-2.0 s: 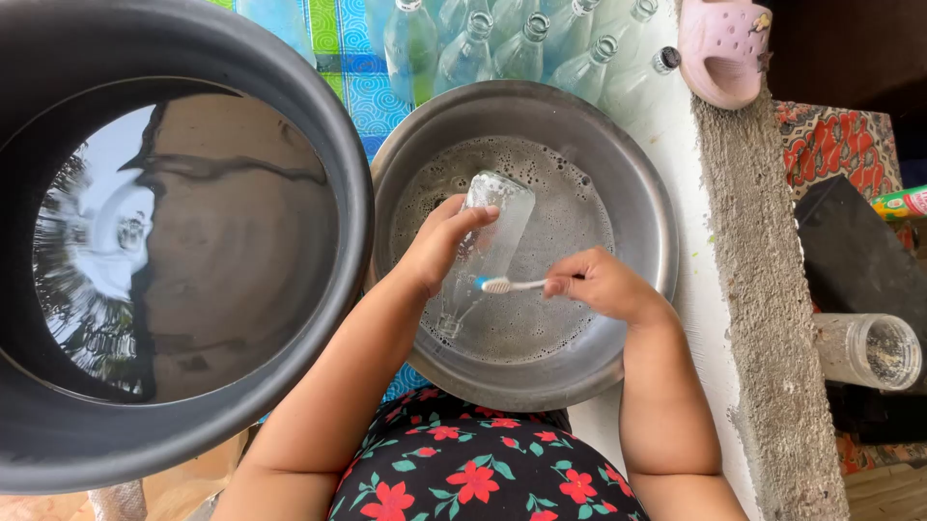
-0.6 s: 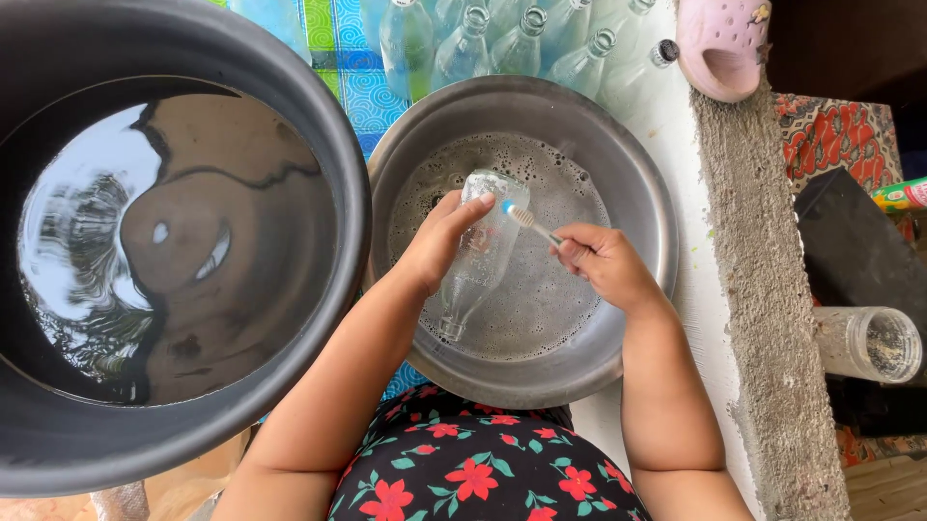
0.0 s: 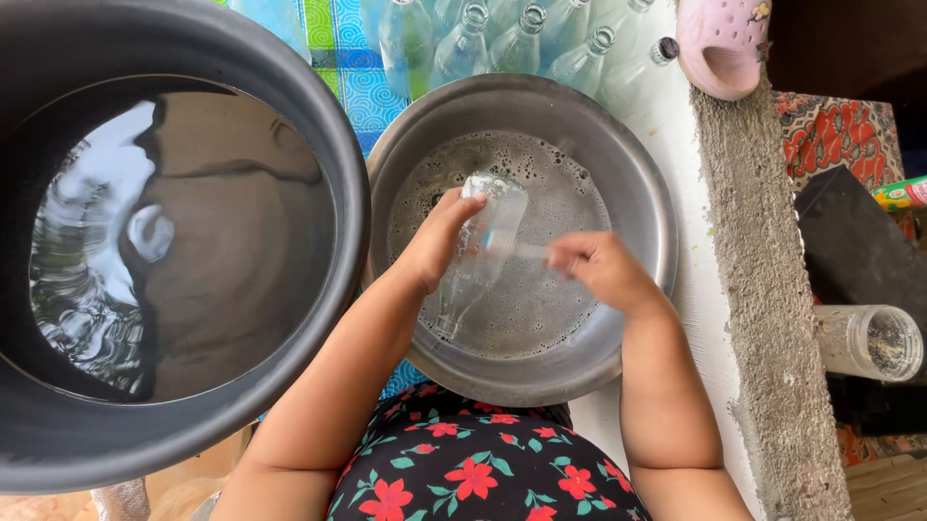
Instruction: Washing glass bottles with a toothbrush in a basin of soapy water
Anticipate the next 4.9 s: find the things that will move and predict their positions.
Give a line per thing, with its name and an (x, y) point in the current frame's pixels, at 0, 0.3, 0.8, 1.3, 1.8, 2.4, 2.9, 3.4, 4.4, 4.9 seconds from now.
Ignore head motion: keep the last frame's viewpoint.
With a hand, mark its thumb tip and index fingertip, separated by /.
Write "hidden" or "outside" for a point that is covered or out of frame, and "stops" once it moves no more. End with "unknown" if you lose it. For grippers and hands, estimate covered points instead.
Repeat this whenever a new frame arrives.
clear glass bottle: (479, 249) (482, 246) (481, 247) (479, 245) (476, 246) (477, 249) (474, 244) (479, 244) (478, 234) (469, 220)
white toothbrush with blue tip: (532, 252) (527, 279) (547, 219) (543, 235) (527, 272) (551, 224) (526, 260) (527, 271) (539, 237) (524, 284)
left hand: (493, 195)/(485, 196) (499, 209)/(491, 216) (510, 203)/(495, 209) (504, 203)/(486, 203) (501, 195)/(484, 206) (507, 195)/(484, 199) (493, 195)/(475, 196) (496, 191)/(481, 207) (476, 178)/(468, 190) (450, 173)/(450, 182)
right hand: (549, 255)/(541, 259) (540, 282)/(533, 281) (561, 231)/(550, 232) (552, 242)/(545, 248) (540, 276)/(533, 273) (564, 235)/(556, 238) (541, 270)/(536, 264) (540, 271)/(536, 272) (549, 247)/(545, 253) (534, 287)/(534, 289)

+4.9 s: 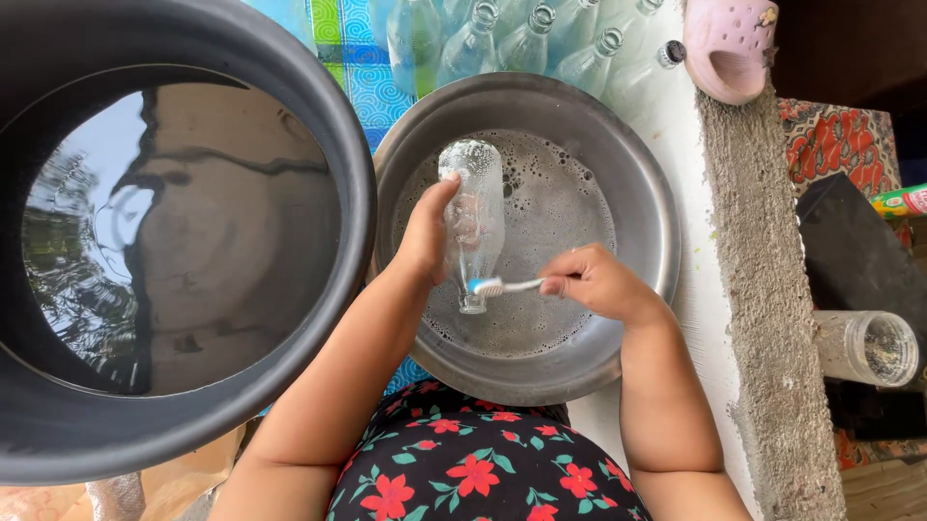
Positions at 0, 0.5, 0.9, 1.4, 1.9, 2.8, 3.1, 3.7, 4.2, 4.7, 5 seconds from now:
white toothbrush with blue tip: (526, 285) (529, 268) (523, 291) (540, 248) (526, 279) (525, 288) (525, 287) (523, 286) (536, 256) (535, 257) (537, 246)
left hand: (455, 173)/(454, 181) (459, 172)/(460, 176) (475, 161)/(468, 178) (459, 177)/(460, 186) (467, 174)/(465, 180) (461, 176)/(472, 186) (476, 183)/(474, 187) (464, 175)/(466, 175) (476, 180)/(472, 183) (480, 188)/(475, 188) (484, 183)/(469, 184)
right hand: (536, 288)/(536, 290) (543, 273)/(539, 274) (534, 291)/(531, 291) (552, 255)/(547, 261) (539, 282)/(537, 285) (538, 290)/(534, 288) (539, 289)/(533, 285) (538, 289)/(534, 285) (546, 261)/(543, 262) stops

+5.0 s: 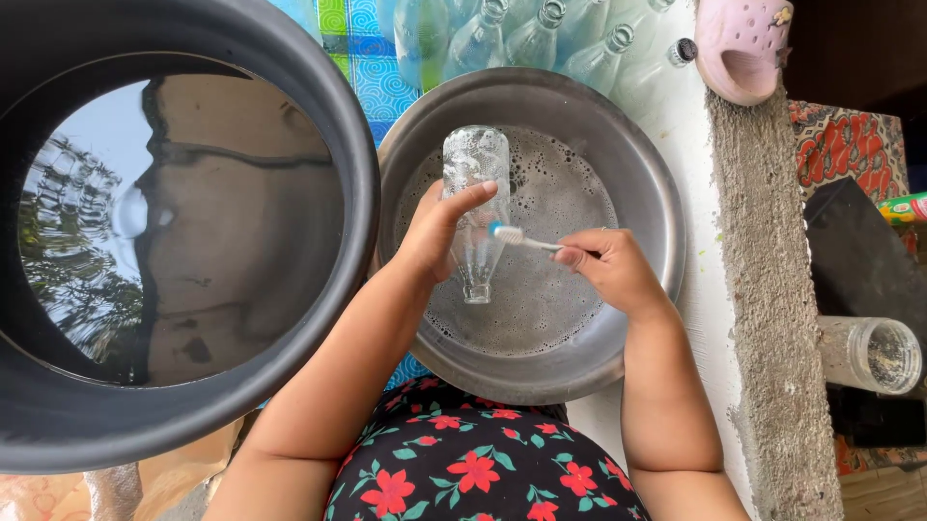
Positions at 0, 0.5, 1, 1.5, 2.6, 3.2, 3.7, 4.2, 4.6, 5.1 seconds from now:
clear glass bottle: (477, 208) (477, 214) (493, 218) (498, 240) (495, 233) (497, 234) (498, 234) (500, 231) stops
white toothbrush with blue tip: (542, 245) (524, 279) (550, 239) (579, 211) (562, 227) (545, 274) (563, 235) (578, 211) (574, 214) (550, 257)
left hand: (491, 181)/(474, 181) (478, 179)/(464, 180) (495, 174)/(485, 173) (498, 195)/(496, 194) (494, 199)/(497, 191) (486, 199)/(493, 184) (501, 205)/(503, 190) (495, 197)/(498, 181) (501, 200)/(500, 184) (501, 203)/(492, 177)
right hand: (551, 258)/(546, 259) (537, 280)/(535, 283) (561, 249)/(553, 251) (587, 226)/(575, 235) (580, 235)/(570, 242) (558, 278)/(552, 280) (579, 234)/(572, 250) (589, 224)/(579, 240) (586, 228)/(579, 238) (561, 263)/(558, 266)

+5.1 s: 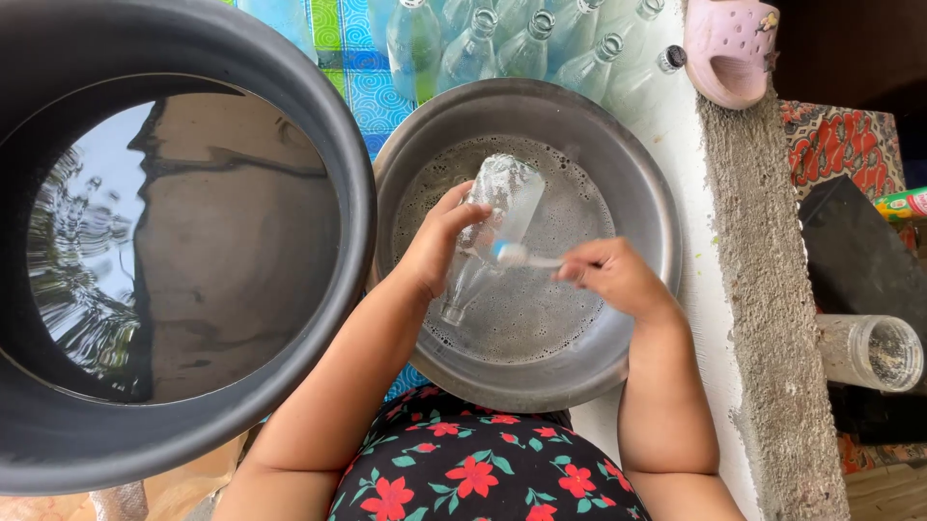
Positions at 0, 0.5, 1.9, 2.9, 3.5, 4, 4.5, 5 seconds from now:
white toothbrush with blue tip: (546, 262) (541, 271) (562, 233) (545, 262) (561, 229) (559, 226) (539, 271) (553, 253)
left hand: (495, 209)/(487, 184) (494, 223)/(493, 196) (503, 207)/(483, 190) (505, 209)/(492, 189) (515, 209)/(507, 202) (513, 205)/(507, 204) (476, 189)/(489, 201) (470, 200)/(487, 204)
right hand: (557, 268)/(554, 270) (557, 269)/(551, 277) (575, 242)/(568, 254) (558, 264)/(552, 277) (576, 236)/(561, 240) (574, 235)/(559, 236) (551, 273)/(536, 267) (566, 256)/(552, 261)

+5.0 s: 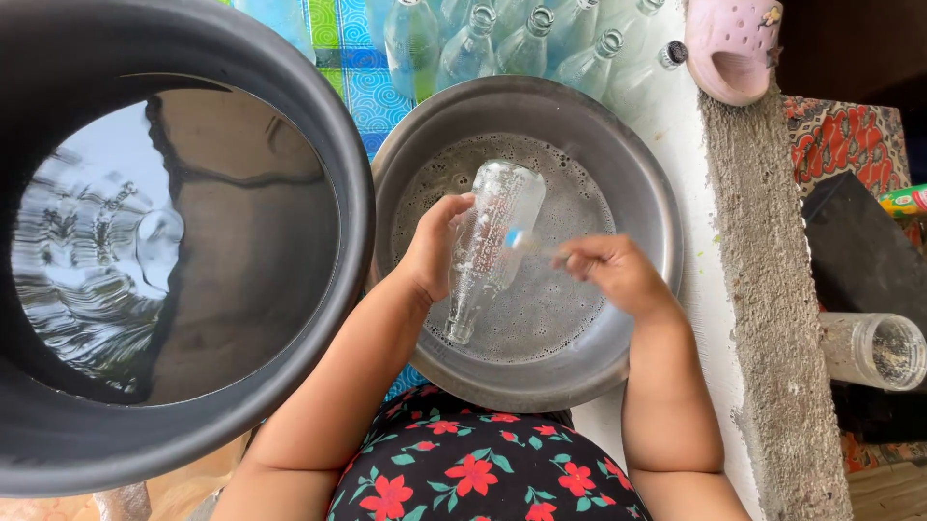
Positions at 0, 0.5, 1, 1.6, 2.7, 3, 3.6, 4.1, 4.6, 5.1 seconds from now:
clear glass bottle: (492, 243) (489, 246) (487, 247) (485, 248) (486, 246) (488, 245) (480, 250) (480, 251) (483, 262) (495, 252)
white toothbrush with blue tip: (553, 252) (566, 228) (545, 258) (553, 238) (541, 279) (545, 259) (546, 241) (552, 231) (526, 238) (533, 234)
left hand: (469, 199)/(487, 203) (489, 206)/(491, 193) (502, 216)/(493, 206) (505, 201)/(496, 204) (501, 193)/(493, 208) (501, 193)/(490, 200) (510, 203)/(485, 195) (511, 209)/(482, 208) (500, 230)/(451, 194) (503, 235)/(463, 209)
right hand: (566, 254)/(552, 260) (577, 239)/(563, 242) (558, 263)/(545, 261) (570, 243)/(557, 243) (555, 280)/(542, 269) (560, 262)/(546, 259) (561, 248)/(550, 248) (563, 241)/(552, 247) (514, 244)/(518, 240) (532, 233)/(536, 231)

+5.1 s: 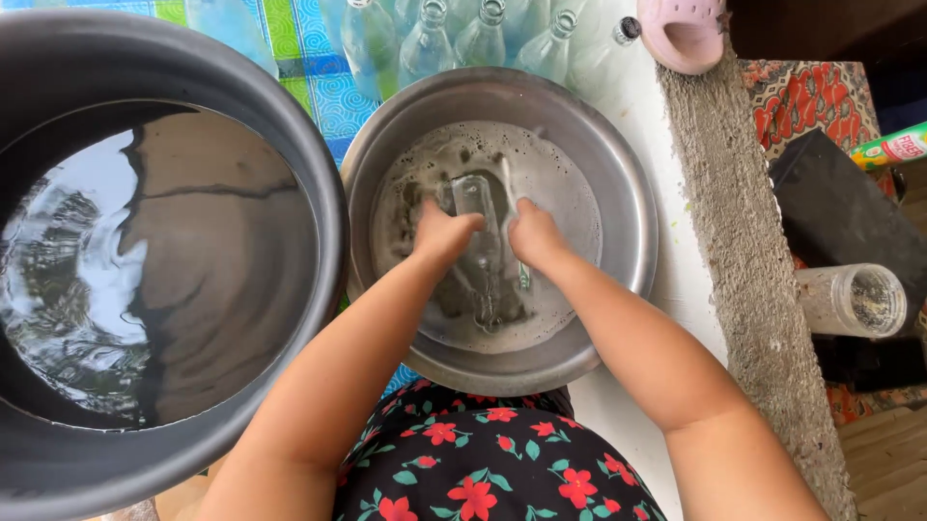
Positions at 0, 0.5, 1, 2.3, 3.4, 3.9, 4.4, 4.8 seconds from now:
clear glass bottle: (479, 243) (489, 248) (483, 246) (455, 190) (456, 200) (451, 201) (454, 202) (458, 198)
white toothbrush with blue tip: (516, 221) (520, 217) (518, 212) (505, 219) (496, 233) (531, 187) (495, 243) (491, 242)
left hand: (485, 225)/(443, 204) (493, 219)/(453, 211) (488, 203)/(474, 221) (444, 111)/(461, 139) (459, 128)/(464, 151) (481, 136)/(473, 156) (463, 122)/(466, 149) (475, 131)/(475, 152)
right hand: (515, 221)/(519, 219) (515, 222)/(516, 218) (514, 208)/(508, 211) (511, 212)/(513, 229) (504, 231)/(511, 244) (540, 195)/(539, 208) (498, 247)/(508, 254) (498, 233)/(505, 256)

